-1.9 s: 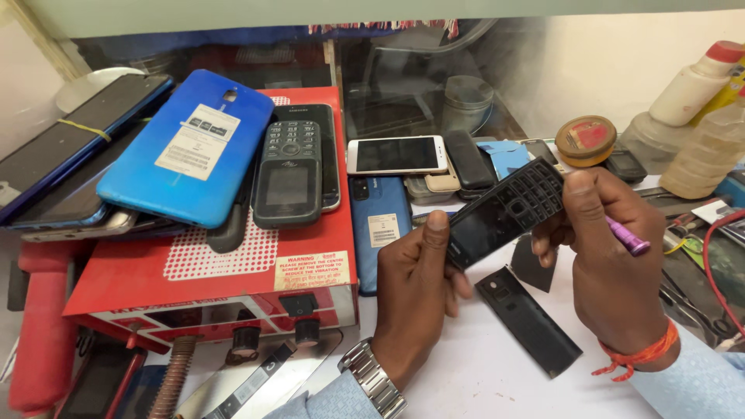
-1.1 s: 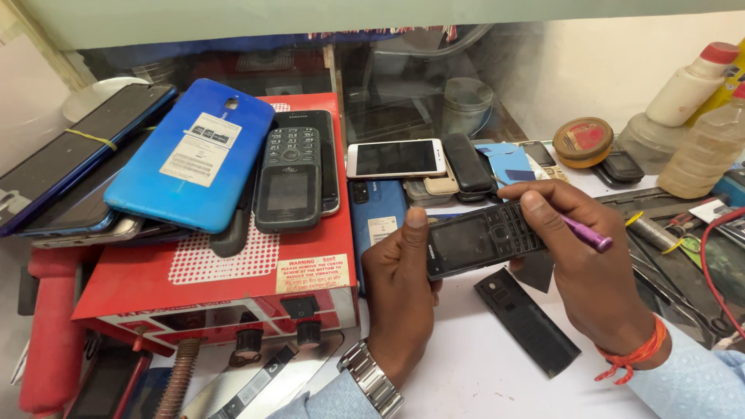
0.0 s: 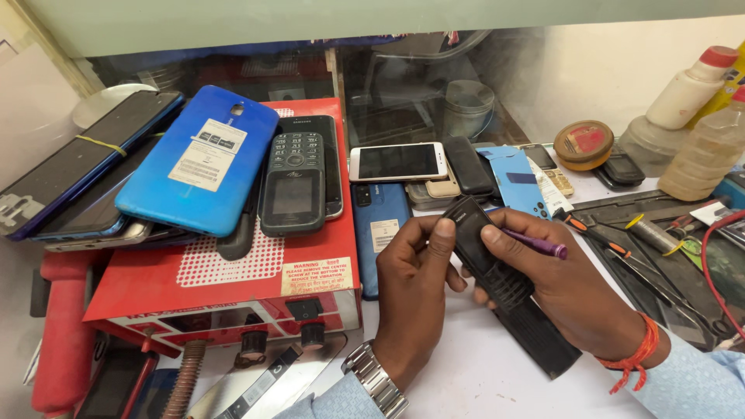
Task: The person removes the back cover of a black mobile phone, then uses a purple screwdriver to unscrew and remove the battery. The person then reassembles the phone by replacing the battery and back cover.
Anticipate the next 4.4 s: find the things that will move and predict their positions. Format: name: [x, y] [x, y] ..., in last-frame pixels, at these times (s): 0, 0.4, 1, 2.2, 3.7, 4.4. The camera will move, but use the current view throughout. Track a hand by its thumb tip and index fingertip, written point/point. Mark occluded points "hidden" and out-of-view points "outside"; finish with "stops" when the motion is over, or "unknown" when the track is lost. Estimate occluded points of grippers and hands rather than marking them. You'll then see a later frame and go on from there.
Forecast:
black keypad phone: [489, 256] [472, 259] [479, 239] [491, 247] [490, 251] [499, 262]
left hand: [450, 224]/[464, 236] [431, 219]/[452, 237] [456, 230]/[460, 219] [471, 243]/[468, 218] [468, 241]/[454, 196] [486, 245]/[460, 229]
right hand: [488, 229]/[464, 238] [488, 235]/[455, 236] [500, 218]/[466, 220] [504, 217]/[467, 225] [503, 223]/[473, 240] [506, 237]/[465, 251]

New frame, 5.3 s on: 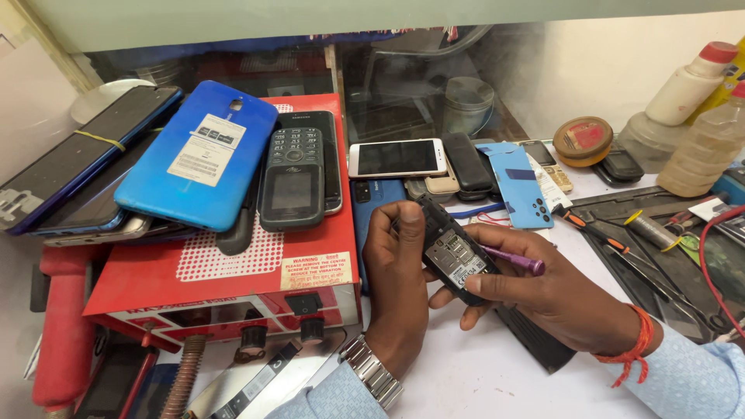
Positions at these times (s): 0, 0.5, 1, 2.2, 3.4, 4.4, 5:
black keypad phone: [454, 251] [453, 240] [453, 237] [457, 230] [459, 226] [461, 236] [464, 216]
purple screwdriver: [510, 258] [514, 252] [516, 249] [520, 241] stops
left hand: [408, 207]/[424, 218] [401, 208]/[431, 228] [402, 211]/[425, 229] [414, 215]/[447, 219] [421, 210]/[453, 210] [428, 211]/[469, 213] [435, 221]/[447, 196]
right hand: [468, 281]/[429, 237] [468, 268]/[439, 228] [477, 258]/[445, 227] [493, 236]/[447, 220] [498, 227]/[454, 210] [497, 235]/[454, 224] [492, 224]/[457, 206]

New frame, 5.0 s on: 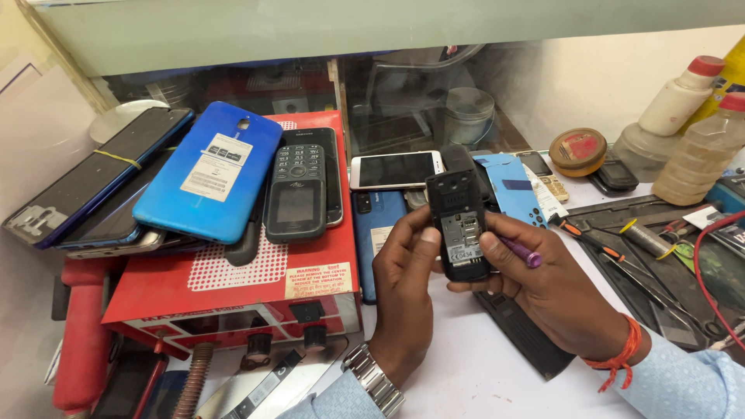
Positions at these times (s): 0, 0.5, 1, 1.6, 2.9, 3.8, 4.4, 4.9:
black keypad phone: [459, 227] [464, 220] [462, 227] [466, 229] [473, 245] [470, 255] stops
purple screwdriver: [518, 249] [520, 247] [526, 243] [540, 241] [498, 260] [498, 269] stops
left hand: [431, 232]/[443, 208] [449, 243]/[442, 206] [443, 236]/[443, 211] [444, 235]/[444, 219] [459, 245]/[443, 232] [456, 253]/[425, 208] [454, 253]/[426, 204] [454, 253]/[431, 203]
right hand: [486, 235]/[452, 218] [487, 234]/[458, 217] [495, 232]/[461, 221] [505, 222]/[459, 223] [475, 263]/[443, 260] [466, 276]/[447, 276] [468, 278]/[444, 270] [470, 278]/[447, 269]

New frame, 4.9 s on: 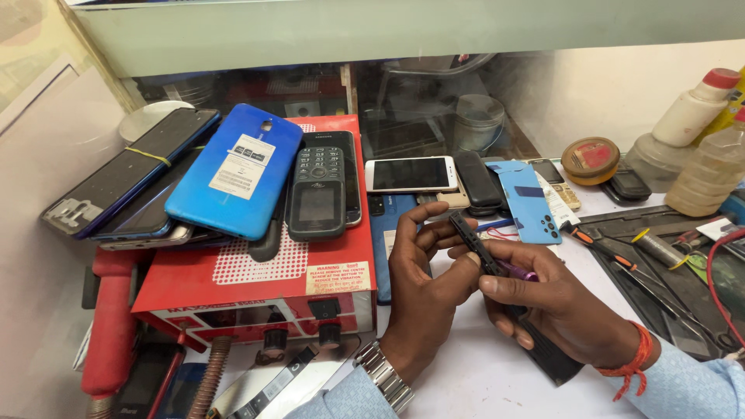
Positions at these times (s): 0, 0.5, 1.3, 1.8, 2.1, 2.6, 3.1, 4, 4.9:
black keypad phone: [485, 260] [486, 262] [488, 264] [490, 267] [492, 269] [493, 271] [492, 269] [506, 237] [542, 203]
black phone back cover: [542, 347] [542, 347] [542, 347] [542, 347] [542, 347] [542, 347] [542, 347] [542, 347] [558, 311]
purple screwdriver: [514, 271] [516, 272] [517, 273] [517, 275] [518, 274] [518, 280] [517, 279] [540, 254] [579, 242]
left hand: [470, 256]/[447, 207] [468, 254]/[452, 214] [464, 251]/[450, 216] [459, 242]/[452, 221] [454, 237]/[455, 224] [462, 248]/[458, 224] [460, 246]/[456, 224] [497, 250]/[469, 208] [496, 258]/[481, 262]
right hand: [485, 281]/[460, 272] [487, 284]/[460, 271] [492, 289]/[455, 259] [490, 290]/[454, 254] [499, 298]/[459, 258] [497, 304]/[457, 251] [498, 305]/[459, 249] [498, 267]/[491, 239] [538, 228]/[518, 214]

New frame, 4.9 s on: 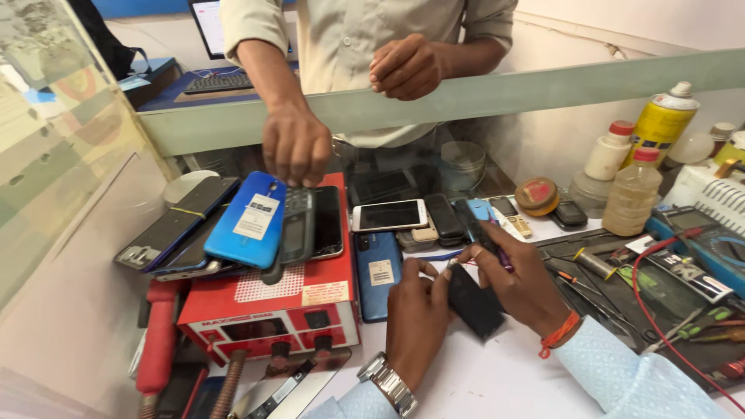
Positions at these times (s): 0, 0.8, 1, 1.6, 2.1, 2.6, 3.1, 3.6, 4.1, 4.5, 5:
black keypad phone: [475, 230] [446, 270] [445, 267] [444, 262] [437, 257] [434, 258] [420, 269] [424, 270] [428, 259] [433, 262] [456, 234]
black phone back cover: [474, 301] [437, 282] [435, 279] [439, 267] [433, 261] [430, 260] [418, 269] [422, 270] [426, 259] [431, 262] [456, 234]
purple screwdriver: [504, 257] [485, 273] [480, 256] [500, 245] [501, 257] [499, 256] [477, 269] [460, 299] [467, 269] [478, 264] [478, 269]
left hand: [445, 273]/[436, 278] [401, 255]/[429, 261] [404, 252]/[432, 254] [413, 250]/[426, 245] [423, 253]/[428, 245] [415, 251]/[410, 231] [406, 251]/[406, 230] [413, 250]/[406, 220] [411, 249]/[413, 236] [416, 251]/[421, 240] [450, 294]/[408, 235]
right hand: [473, 249]/[461, 240] [449, 270]/[447, 247] [446, 267]/[443, 241] [440, 272]/[448, 248] [443, 275]/[450, 248] [445, 277]/[444, 256] [431, 300]/[421, 283] [444, 277]/[430, 277] [443, 272]/[434, 254] [450, 262]/[439, 254] [473, 236]/[464, 233]

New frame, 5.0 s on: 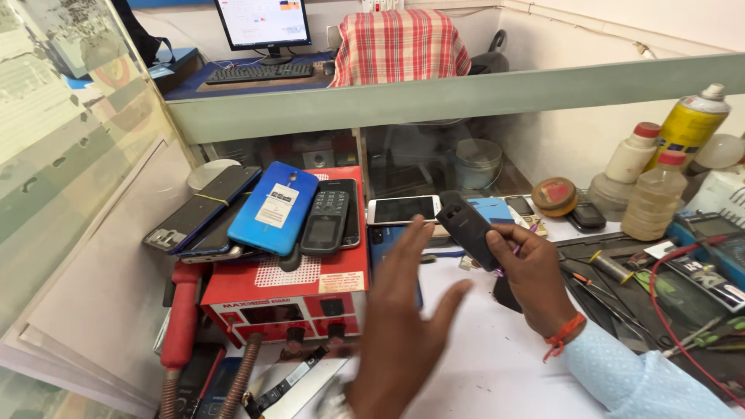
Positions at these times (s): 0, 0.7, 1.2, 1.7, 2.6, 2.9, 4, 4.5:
black keypad phone: [471, 230] [465, 236] [322, 201] [326, 218] stops
black phone back cover: [471, 230] [465, 236] [322, 201] [326, 218] stops
purple screwdriver: [493, 266] [494, 275] [479, 247] [463, 217] [509, 229] [496, 242] [483, 267] [491, 253]
dark green keypad phone: [325, 221] [330, 207] [286, 259] [392, 292] [480, 243] [466, 262] [446, 264] [437, 264]
left hand: [465, 288]/[426, 229] [314, 223]/[304, 232] [201, 264]/[243, 288] [329, 278]/[353, 312] [484, 243]/[457, 206] [474, 267]/[447, 224] [402, 239]/[443, 241] [403, 239]/[434, 244]
right hand: [489, 234]/[480, 230] [483, 235]/[473, 230] [324, 214]/[328, 222] [432, 237]/[419, 251] [498, 265]/[468, 243] [486, 287]/[462, 256] [482, 253]/[443, 267] [465, 275]/[445, 253]

